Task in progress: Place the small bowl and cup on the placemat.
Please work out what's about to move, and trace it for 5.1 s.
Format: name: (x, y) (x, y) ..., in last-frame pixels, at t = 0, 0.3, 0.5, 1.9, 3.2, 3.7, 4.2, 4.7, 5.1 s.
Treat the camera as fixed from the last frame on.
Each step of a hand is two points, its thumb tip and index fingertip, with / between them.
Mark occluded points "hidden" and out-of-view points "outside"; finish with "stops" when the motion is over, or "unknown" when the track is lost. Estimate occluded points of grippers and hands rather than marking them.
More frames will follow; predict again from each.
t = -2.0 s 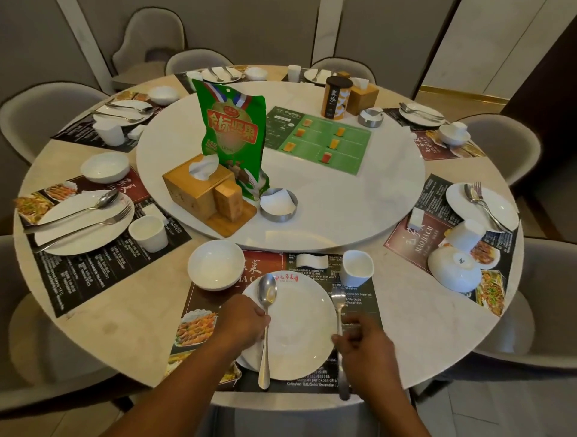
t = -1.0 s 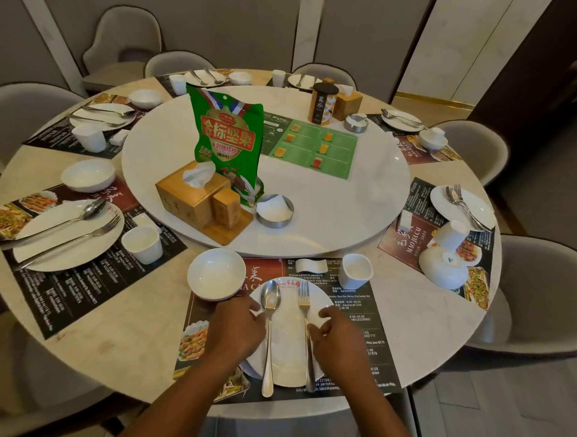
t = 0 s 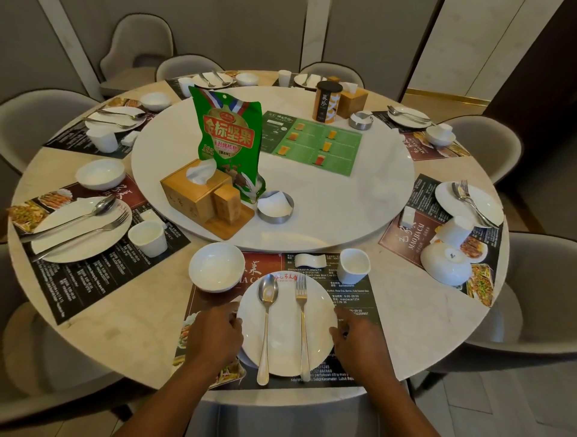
small white bowl: (445, 263) (445, 263) (445, 263) (445, 263) (451, 263) (457, 255) (418, 241) (409, 241) (411, 240)
left hand: (242, 316)/(236, 309) (242, 318)/(238, 314) (242, 317)/(237, 317) (399, 355)/(397, 339) (453, 274)/(441, 247) (444, 253)/(434, 247) (420, 245)/(411, 246) (409, 244)/(397, 245) (409, 244)/(395, 243)
right hand: (329, 328)/(337, 310) (330, 324)/(336, 305) (331, 323)/(336, 303) (479, 351)/(467, 334) (465, 279)/(449, 249) (480, 250)/(462, 236) (425, 221)/(413, 218) (416, 221)/(405, 219) (420, 215)/(403, 211)

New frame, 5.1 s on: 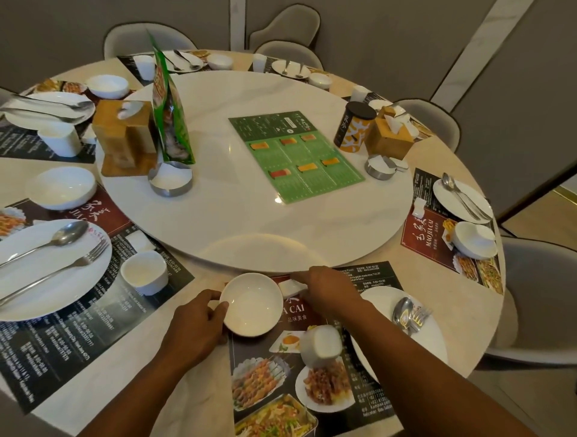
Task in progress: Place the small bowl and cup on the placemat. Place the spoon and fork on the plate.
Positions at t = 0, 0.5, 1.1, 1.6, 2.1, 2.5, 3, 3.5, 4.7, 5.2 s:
white chopstick rest: (292, 287) (331, 284) (358, 280) (376, 283) (360, 280) (353, 277) (352, 277) (360, 280) stops
small white cup: (321, 346) (321, 346) (321, 346) (321, 346) (321, 346) (321, 346) (321, 346) (321, 346) (314, 294) (318, 296)
left hand: (226, 301)/(224, 291) (215, 305)/(206, 297) (293, 339)/(280, 320) (314, 358)/(305, 335) (322, 374)/(308, 346) (320, 367)/(301, 336) (319, 367)/(303, 335) (325, 373)/(312, 334) (320, 367)/(313, 331) (360, 336)/(362, 328)
right hand: (301, 290)/(290, 272) (340, 287)/(329, 275) (366, 279)/(352, 266) (338, 350)/(324, 311) (364, 282)/(364, 260) (354, 283)/(349, 265) (356, 283)/(352, 263) (354, 285)/(353, 264) (319, 306)/(315, 263) (441, 344)/(443, 329)

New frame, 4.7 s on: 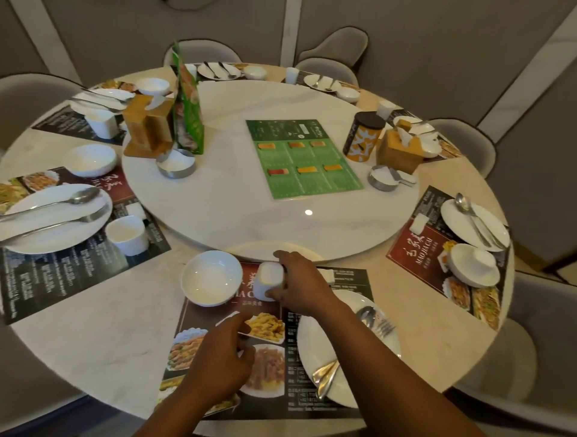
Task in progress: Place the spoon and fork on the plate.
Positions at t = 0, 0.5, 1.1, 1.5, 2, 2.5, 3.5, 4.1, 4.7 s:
small white cup: (269, 280) (271, 282) (271, 282) (271, 282) (267, 281) (274, 266) (369, 284) (359, 285) (359, 286)
white plate: (349, 347) (351, 348) (303, 365) (282, 363) stops
metal spoon: (347, 347) (347, 347) (347, 347) (347, 347) (347, 347) (347, 347) (347, 347) (347, 347) (293, 364)
left hand: (253, 347)/(256, 312) (304, 330)/(310, 323) (257, 382)/(257, 355) (236, 391)/(230, 372) (247, 338)/(236, 311) (248, 290)/(249, 281) (320, 280)/(319, 268) (273, 303)/(270, 290) (291, 346)/(280, 341)
right hand: (268, 291)/(277, 251) (396, 361)/(404, 347) (351, 359)/(352, 340) (324, 345)/(324, 323) (265, 292)/(264, 252) (276, 274)/(275, 240) (360, 303)/(369, 267) (352, 302)/(360, 271) (363, 308)/(364, 293)

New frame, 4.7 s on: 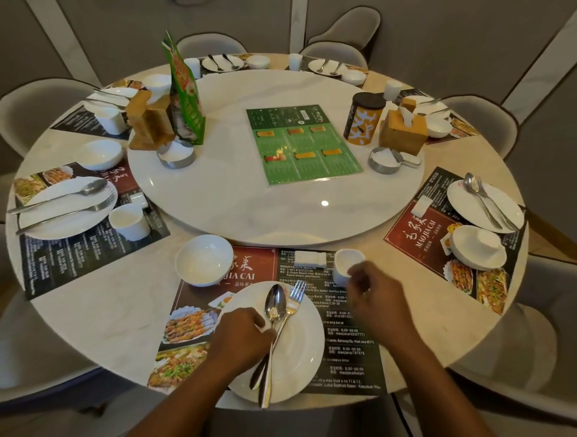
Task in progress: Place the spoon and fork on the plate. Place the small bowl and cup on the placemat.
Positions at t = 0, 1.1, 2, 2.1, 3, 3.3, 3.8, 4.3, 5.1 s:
white plate: (271, 341) (271, 341) (271, 341) (271, 341) (268, 339) (267, 330) (271, 318) stops
metal spoon: (271, 339) (252, 329) (243, 326) (242, 326) (246, 315) stops
metal fork: (280, 330) (282, 346) (283, 349) (283, 349) (289, 321) stops
left hand: (275, 324)/(265, 320) (261, 318)/(260, 311) (251, 317)/(253, 309) (251, 317)/(253, 308) (223, 312)/(224, 310) (220, 320)/(218, 310) (224, 311)/(223, 306) (227, 308)/(226, 303) (220, 315)/(221, 310)
right hand: (344, 287)/(346, 272) (278, 342)/(291, 324) (277, 344)/(290, 327) (277, 344)/(290, 327) (311, 358)/(316, 345) (314, 329)/(317, 324) (320, 317)/(319, 311) stops

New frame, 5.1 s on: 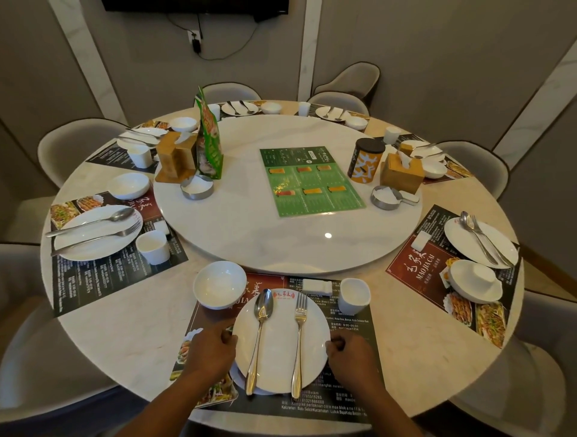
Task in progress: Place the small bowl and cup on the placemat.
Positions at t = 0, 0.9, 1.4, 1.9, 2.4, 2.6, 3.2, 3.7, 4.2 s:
small white cup: (481, 277) (481, 277) (481, 277) (481, 277) (481, 277) (482, 276) (466, 280) (474, 265) (437, 292)
small white bowl: (475, 282) (475, 282) (475, 282) (475, 282) (475, 282) (475, 282) (481, 282) (495, 281) (495, 281)
left hand: (233, 337)/(236, 331) (260, 363)/(261, 350) (350, 427)/(354, 412) (493, 376)/(480, 353) (477, 318)/(459, 301) (480, 288)/(459, 279) (479, 281)/(465, 271) (482, 277)/(458, 273) (466, 298)/(440, 287)
right hand: (328, 341)/(326, 336) (353, 395)/(351, 390) outside (576, 397)/(560, 379) (530, 302)/(518, 281) (504, 284)/(494, 257) (485, 291)/(465, 261) (499, 274)/(479, 247) (470, 295)/(438, 266)

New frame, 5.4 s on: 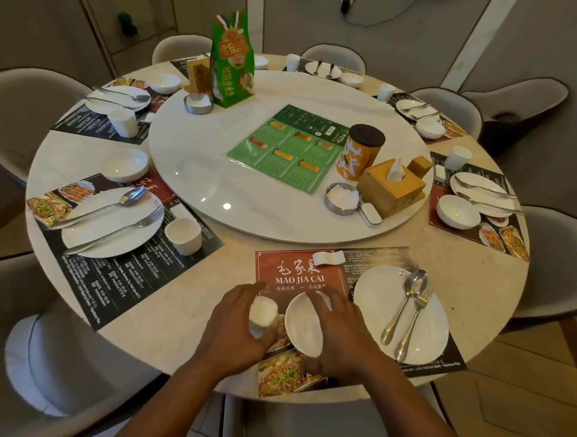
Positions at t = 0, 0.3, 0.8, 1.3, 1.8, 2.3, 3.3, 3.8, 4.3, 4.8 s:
small white bowl: (310, 323) (306, 297) (280, 269) (284, 270) stops
white chopstick rest: (328, 258) (328, 258) (328, 258) (324, 259) (337, 259) (360, 253) (372, 255) stops
white plate: (400, 314) (400, 314) (400, 314) (400, 314) (400, 314) (400, 314) (401, 315) (377, 319) (358, 318) (357, 318)
left hand: (286, 328)/(267, 282) (271, 289)/(267, 271) (252, 262)/(259, 258) (263, 255)/(257, 241) (310, 301)/(307, 276) (341, 314)/(342, 292) (365, 308)/(358, 287) (342, 321)/(334, 300) (331, 338)/(320, 315) (330, 327)/(320, 300)
right hand: (298, 364)/(307, 286) (298, 332)/(310, 266) (277, 301)/(283, 242) (322, 266)/(321, 245) (344, 263)/(341, 249) (364, 259)/(361, 244) (440, 313)/(441, 302) (417, 322)/(411, 303) (394, 304)/(384, 284) (390, 295)/(378, 277)

